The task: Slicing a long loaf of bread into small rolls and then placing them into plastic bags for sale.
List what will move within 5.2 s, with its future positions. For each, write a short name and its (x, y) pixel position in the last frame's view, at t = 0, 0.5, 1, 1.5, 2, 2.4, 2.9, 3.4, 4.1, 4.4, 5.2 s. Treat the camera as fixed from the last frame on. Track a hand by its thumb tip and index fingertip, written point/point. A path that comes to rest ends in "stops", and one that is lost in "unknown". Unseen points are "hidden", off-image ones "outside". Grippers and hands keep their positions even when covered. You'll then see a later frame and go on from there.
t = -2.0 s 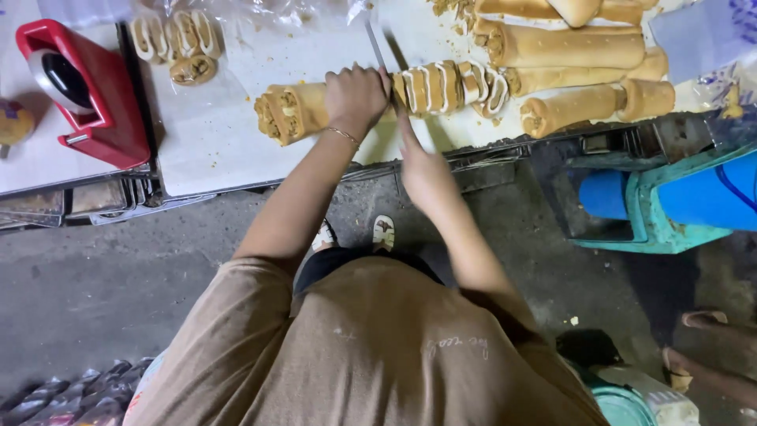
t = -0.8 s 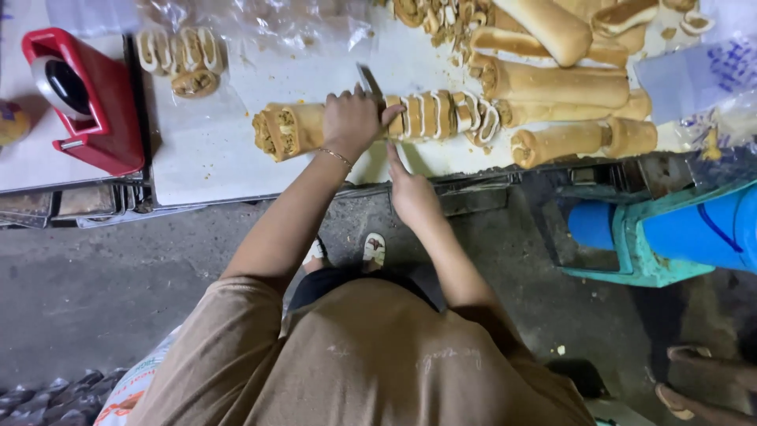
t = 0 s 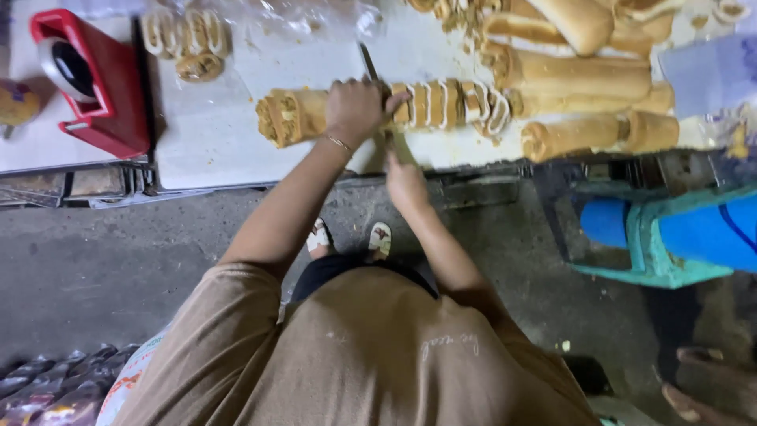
long knife with green handle: (381, 104) (381, 139) (414, 160) (368, 83) (371, 116) (372, 109) (386, 140) (388, 158) (372, 128) (391, 186) (351, 86)
left hand: (409, 99)/(369, 112) (409, 97)/(363, 117) (376, 89)/(358, 106) (375, 91)/(359, 101) (378, 85)/(362, 97) (398, 95)/(357, 97) (396, 94)/(357, 82) (396, 93)/(355, 110) (391, 100)/(361, 101) (394, 94)/(358, 111) (358, 88)/(348, 86)
right hand: (390, 168)/(386, 135) (393, 192)/(391, 161) (426, 252)/(435, 212) (382, 155)/(383, 120) (391, 164)/(384, 130) (388, 159)/(383, 124) (396, 183)/(391, 146) (400, 212)/(398, 179) (384, 182)/(380, 159) (416, 253)/(408, 216) (374, 164)/(367, 128)

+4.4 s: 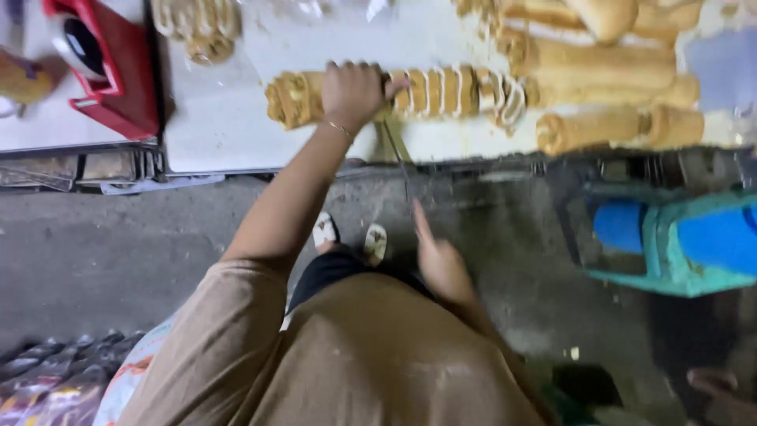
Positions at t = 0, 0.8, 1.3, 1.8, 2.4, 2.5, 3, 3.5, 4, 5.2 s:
long knife with green handle: (401, 166) (362, 56) (381, 116) (390, 134) (380, 124) (366, 77) (370, 91) (377, 128) (381, 129) (354, 76)
long rolled bread loaf: (322, 96) (318, 90) (319, 92) (320, 89) (316, 91) (314, 80) (316, 89) (315, 84) stops
left hand: (406, 69)/(369, 87) (369, 63)/(359, 62) (377, 62)/(363, 73) (400, 71)/(355, 70) (399, 70)/(353, 90) (399, 68)/(353, 89) (399, 70)/(354, 92) (400, 69)/(352, 94) (364, 68)/(346, 77) (384, 72)/(344, 80)
right hand: (425, 235)/(419, 198) (384, 139)/(378, 102) (396, 160)/(393, 124) (404, 189)/(403, 154) (390, 166)/(386, 133) (379, 137)/(373, 104) (379, 150)/(379, 111) (388, 182)/(384, 143) (395, 210)/(400, 169) (371, 140)/(367, 99)

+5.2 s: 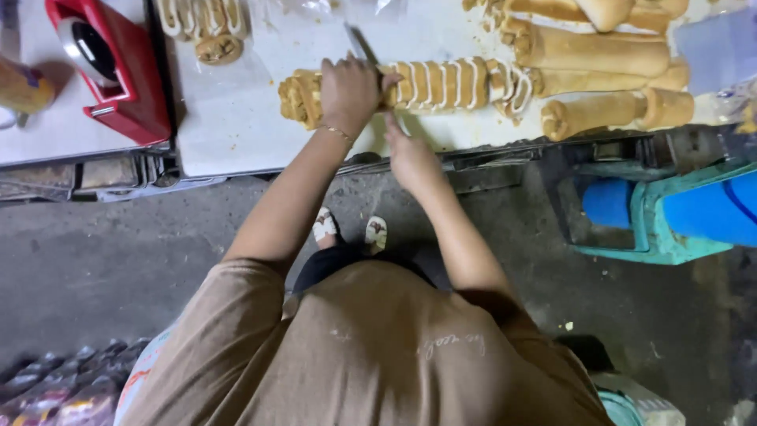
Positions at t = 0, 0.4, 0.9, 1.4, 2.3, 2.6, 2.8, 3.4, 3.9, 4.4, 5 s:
long knife with green handle: (376, 85) (379, 99) (373, 94) (369, 102) (379, 119) (384, 142) (368, 95) (366, 108) (375, 129) (374, 141) (384, 172)
left hand: (400, 79)/(360, 88) (402, 79)/(358, 70) (402, 79)/(359, 97) (401, 78)/(357, 105) (360, 78)/(351, 92) (365, 73)/(352, 95) (382, 73)/(349, 95) (389, 78)/(347, 102) (389, 76)/(345, 103) (389, 76)/(345, 104) (376, 69)/(350, 89)
right hand: (394, 146)/(388, 107) (391, 159)/(388, 124) (386, 148)/(382, 115) (386, 160)/(380, 127) (395, 189)/(398, 149) (398, 191)/(396, 156) (387, 157)/(382, 123) (382, 160)/(379, 120) (388, 180)/(384, 146) (387, 192)/(385, 157) (409, 243)/(407, 211)

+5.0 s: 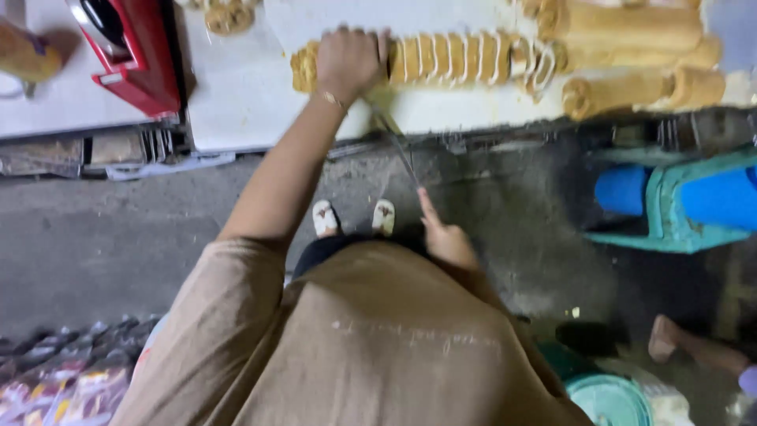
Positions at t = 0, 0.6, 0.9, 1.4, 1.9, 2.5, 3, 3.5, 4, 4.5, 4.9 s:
long knife with green handle: (400, 151) (380, 80) (387, 115) (388, 124) (380, 114) (360, 67) (362, 77) (364, 103) (395, 108) (357, 61) (352, 60)
left hand: (395, 43)/(367, 64) (369, 48)/(355, 32) (367, 42)/(358, 35) (370, 40)/(358, 33) (390, 45)/(358, 31) (386, 43)/(359, 33) (386, 43)/(357, 41) (382, 41)/(357, 46) (359, 45)/(349, 27) (357, 43)/(344, 18) (371, 45)/(349, 19)
right hand: (423, 225)/(422, 193) (394, 154)/(397, 110) (406, 177)/(405, 141) (409, 189)/(408, 150) (401, 173)/(397, 139) (377, 130)/(371, 99) (376, 140)/(373, 102) (379, 155)/(371, 116) (410, 204)/(417, 162) (376, 138)/(377, 100) (370, 121)/(369, 90)

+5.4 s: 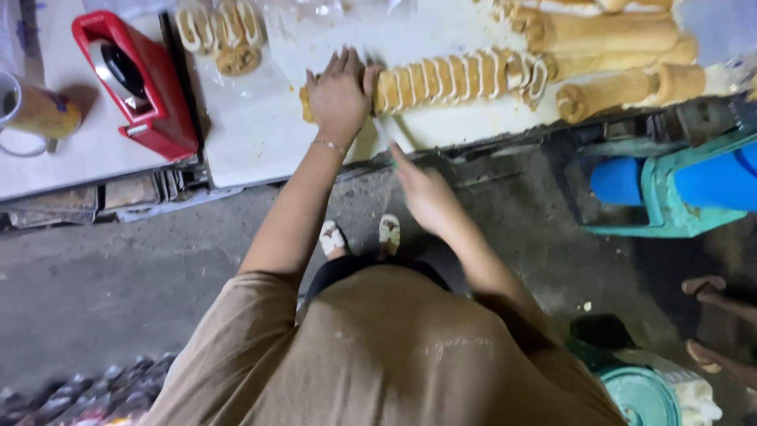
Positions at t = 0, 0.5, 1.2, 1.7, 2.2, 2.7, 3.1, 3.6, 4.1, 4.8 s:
long knife with green handle: (382, 130) (378, 140) (361, 112) (354, 99) (415, 162) (354, 84) (358, 105) (352, 93) (355, 113) (372, 150)
left hand: (377, 72)/(355, 56) (376, 72)/(353, 56) (375, 73)/(354, 60) (375, 74)/(355, 65) (353, 79)/(344, 60) (351, 81)/(333, 54) (350, 81)/(338, 56) (349, 80)/(340, 57) (347, 76)/(340, 55) (359, 79)/(342, 62)
right hand: (398, 178)/(389, 141) (398, 194)/(390, 161) (374, 167)/(370, 135) (371, 155)/(365, 123) (440, 250)/(440, 210) (373, 155)/(375, 118) (383, 163)/(377, 133) (377, 152)/(366, 121) (371, 153)/(364, 122) (384, 193)/(388, 202)

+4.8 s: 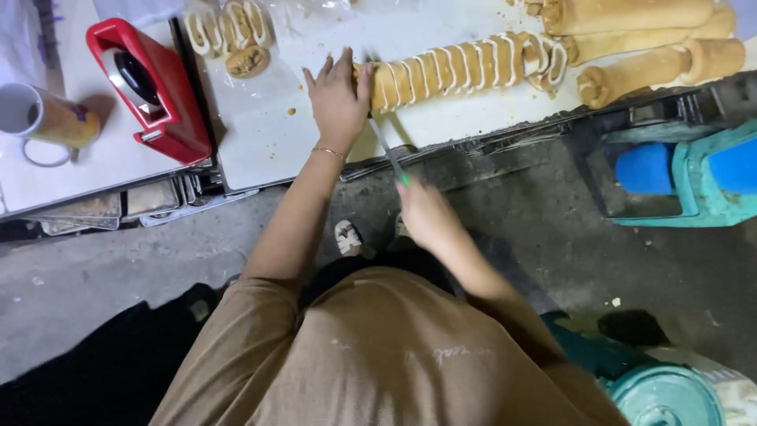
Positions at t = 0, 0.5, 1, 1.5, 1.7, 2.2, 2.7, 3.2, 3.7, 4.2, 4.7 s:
long knife with green handle: (384, 142) (376, 138) (371, 136) (385, 167) (414, 221) (466, 146) (432, 125) (369, 137) (373, 147) (369, 143) (345, 94)
small bread end piece: hidden hidden hidden hidden hidden (347, 56) (369, 47) stops
left hand: (369, 69)/(351, 53) (367, 67)/(350, 54) (366, 66)/(350, 54) (359, 62)/(344, 43) (330, 72)/(319, 36) (365, 85)/(343, 25) (336, 45)/(328, 27) (337, 78)/(333, 65) stops
right hand: (399, 186)/(403, 196) (388, 179)/(394, 187) (380, 168)/(385, 174) (406, 229)/(405, 222) (440, 257)/(444, 271) (493, 214)/(493, 232) (459, 198)/(457, 200) (385, 200)/(395, 197) (388, 201)/(395, 206) (389, 193)/(393, 183) (374, 166)/(364, 128)

